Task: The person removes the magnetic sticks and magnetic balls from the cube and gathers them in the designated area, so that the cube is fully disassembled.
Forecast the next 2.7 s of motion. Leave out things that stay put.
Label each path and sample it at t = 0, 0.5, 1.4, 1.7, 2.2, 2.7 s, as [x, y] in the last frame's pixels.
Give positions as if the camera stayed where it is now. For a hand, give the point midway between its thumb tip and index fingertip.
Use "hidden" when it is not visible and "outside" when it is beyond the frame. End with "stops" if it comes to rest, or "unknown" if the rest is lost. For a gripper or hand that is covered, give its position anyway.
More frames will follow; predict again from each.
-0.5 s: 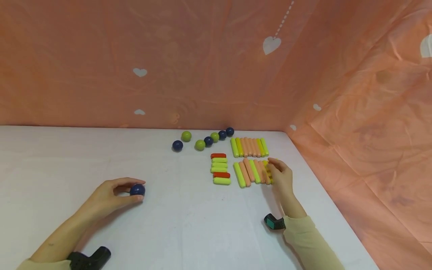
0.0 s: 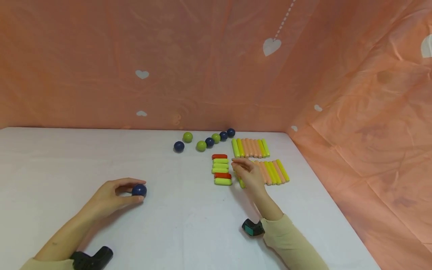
dark blue magnetic ball: [139, 191] [141, 190] [175, 184] stops
left hand: [143, 191] [145, 189] [176, 185] [175, 184] [147, 183] [134, 189]
right hand: [230, 162] [215, 167] [212, 170] [210, 171] [196, 174] [181, 180]

